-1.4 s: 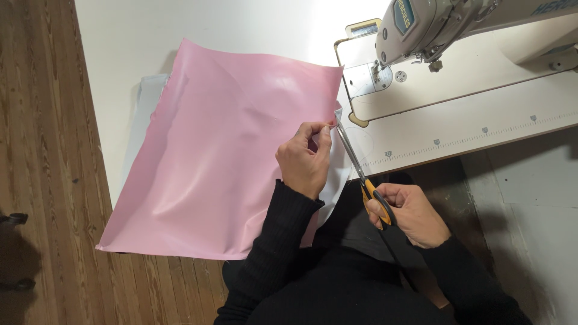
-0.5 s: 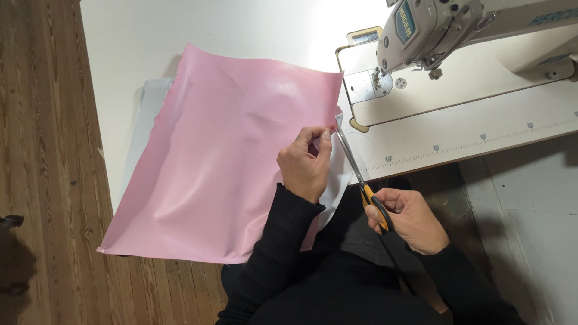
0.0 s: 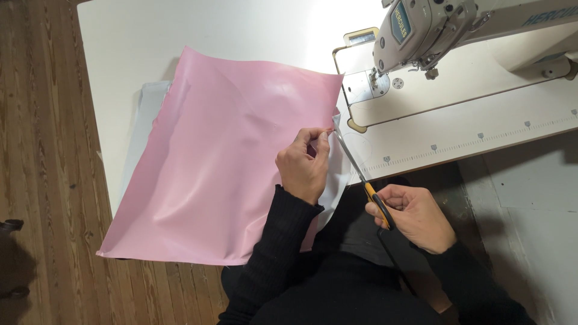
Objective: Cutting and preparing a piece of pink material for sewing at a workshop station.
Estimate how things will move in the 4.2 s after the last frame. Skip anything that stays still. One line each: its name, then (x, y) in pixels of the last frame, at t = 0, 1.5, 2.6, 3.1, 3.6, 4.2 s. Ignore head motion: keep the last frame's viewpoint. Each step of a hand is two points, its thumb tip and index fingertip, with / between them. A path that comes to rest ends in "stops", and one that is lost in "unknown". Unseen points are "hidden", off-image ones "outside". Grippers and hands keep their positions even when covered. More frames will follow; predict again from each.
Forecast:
orange and black scissors: (366, 183) (462, 112) (455, 106) (461, 131) (347, 188) (347, 183)
right hand: (371, 206)/(372, 207) (340, 140)/(347, 138) (465, 133)/(491, 109) (475, 152)/(486, 135) (357, 208)/(350, 219) (350, 204)/(347, 211)

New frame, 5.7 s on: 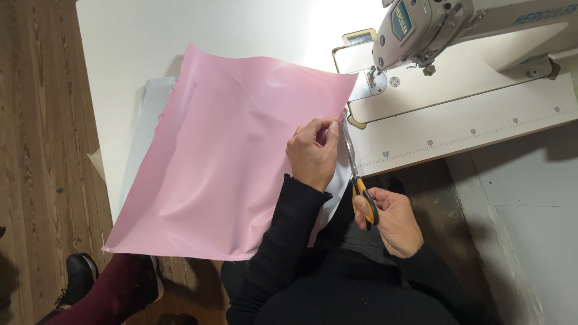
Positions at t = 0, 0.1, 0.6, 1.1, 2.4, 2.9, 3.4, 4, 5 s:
orange and black scissors: (356, 178) (365, 183) (469, 114) (472, 105) (468, 103) (461, 125) (361, 180) (364, 177) (371, 175)
right hand: (359, 201)/(356, 208) (371, 205)/(368, 207) (486, 131)/(495, 122) (356, 136)/(365, 129) (502, 116)/(503, 119) (459, 154)/(466, 147) (365, 202)/(363, 219) (366, 196)/(367, 213) (375, 195)/(378, 209)

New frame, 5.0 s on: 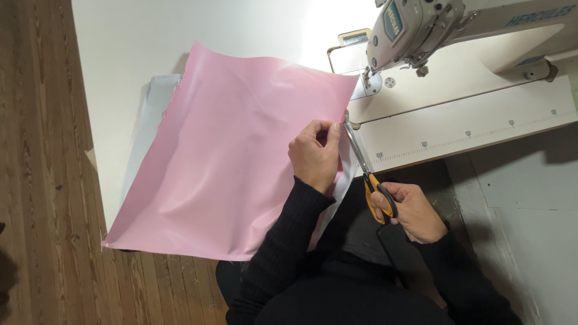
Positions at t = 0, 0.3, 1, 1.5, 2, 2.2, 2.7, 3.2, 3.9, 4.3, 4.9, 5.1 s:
orange and black scissors: (368, 174) (366, 173) (360, 178) (447, 131) (432, 107) (439, 103) stops
left hand: (338, 123)/(335, 128) (335, 122)/(335, 129) (337, 123)/(336, 128) (338, 121)/(337, 123) (349, 123)/(346, 122) (346, 121)/(346, 120) (335, 118)/(336, 119) (344, 115)/(337, 116) (346, 120)/(336, 119) (340, 122)/(336, 122) (360, 128)/(340, 119) (365, 138)/(343, 124)
right hand: (372, 194)/(375, 209) (372, 194)/(372, 207) (360, 200)/(363, 210) (457, 142)/(482, 131) (440, 135)/(458, 133) (407, 132)/(415, 124) (343, 126)/(347, 121) (346, 124)/(348, 119) (347, 123)/(347, 121) (351, 87)/(347, 88) (358, 130)/(352, 120) (355, 128)/(353, 124)

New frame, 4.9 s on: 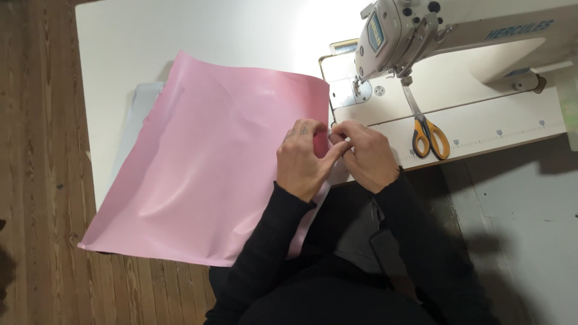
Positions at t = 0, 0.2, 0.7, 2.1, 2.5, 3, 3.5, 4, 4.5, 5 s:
pink sheet with pale grey backing layer: (217, 162) (227, 162) stops
orange and black scissors: (420, 118) (420, 118) (420, 118) (420, 118) (423, 112) (428, 134) (360, 189) (358, 183) (357, 183) (362, 183)
left hand: (342, 137)/(323, 127) (347, 147)/(328, 133) (329, 130)/(330, 131) (339, 128)/(338, 131) (340, 128)/(338, 130) (341, 129)/(339, 131) stops
right hand: (342, 138)/(337, 128) (340, 136)/(338, 132) (340, 136)/(340, 134) (354, 138)/(361, 132) (440, 140)/(452, 134) (433, 162)/(449, 159) (372, 207)/(365, 226) (366, 204)/(362, 222) (359, 203)/(357, 220) (365, 207)/(365, 219)

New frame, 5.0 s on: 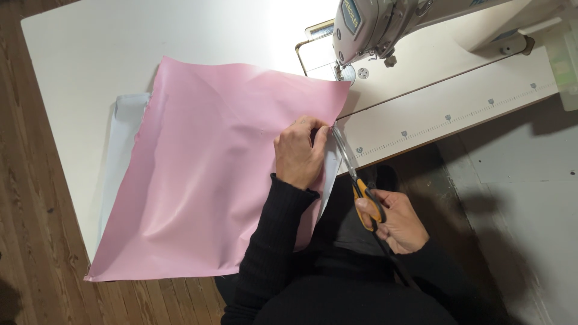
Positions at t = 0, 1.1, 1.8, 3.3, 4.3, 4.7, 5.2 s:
orange and black scissors: (354, 176) (351, 179) (444, 96) (449, 98) (442, 91) (441, 92) (386, 178)
left hand: (326, 128)/(325, 129) (328, 128)/(327, 129) (325, 124)/(323, 126) (323, 122)/(323, 122) (331, 117)/(332, 109) (331, 121)/(329, 120) (333, 121)/(332, 119)
right hand: (360, 199)/(361, 211) (354, 200)/(355, 215) (466, 111)/(483, 103) (332, 124)/(340, 127) (465, 110)/(470, 101) (460, 110)/(477, 93) (408, 215)/(397, 202)

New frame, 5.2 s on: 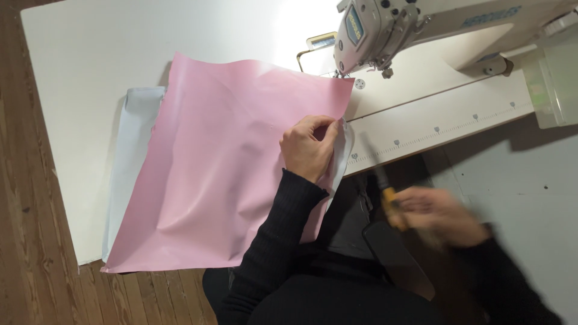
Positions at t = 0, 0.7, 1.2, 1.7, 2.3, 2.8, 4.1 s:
pink sheet with pale grey backing layer: (228, 163) (230, 166) (229, 164) (230, 165) (232, 163) (232, 164) (205, 168)
orange and black scissors: (383, 181) (353, 177) (353, 170) (356, 173) (354, 170) (377, 172) (449, 108)
left hand: (337, 122)/(335, 121) (337, 123)/(335, 122) (337, 123)/(336, 122) (334, 122)/(333, 122) (337, 122)/(335, 123) (334, 122)/(333, 122) (282, 142)/(275, 120)
right hand: (403, 217)/(392, 205) (355, 200)/(350, 202) (356, 193)/(351, 197) (359, 196)/(355, 201) (355, 193)/(351, 199) (373, 185)/(369, 191) (320, 117)/(319, 112)

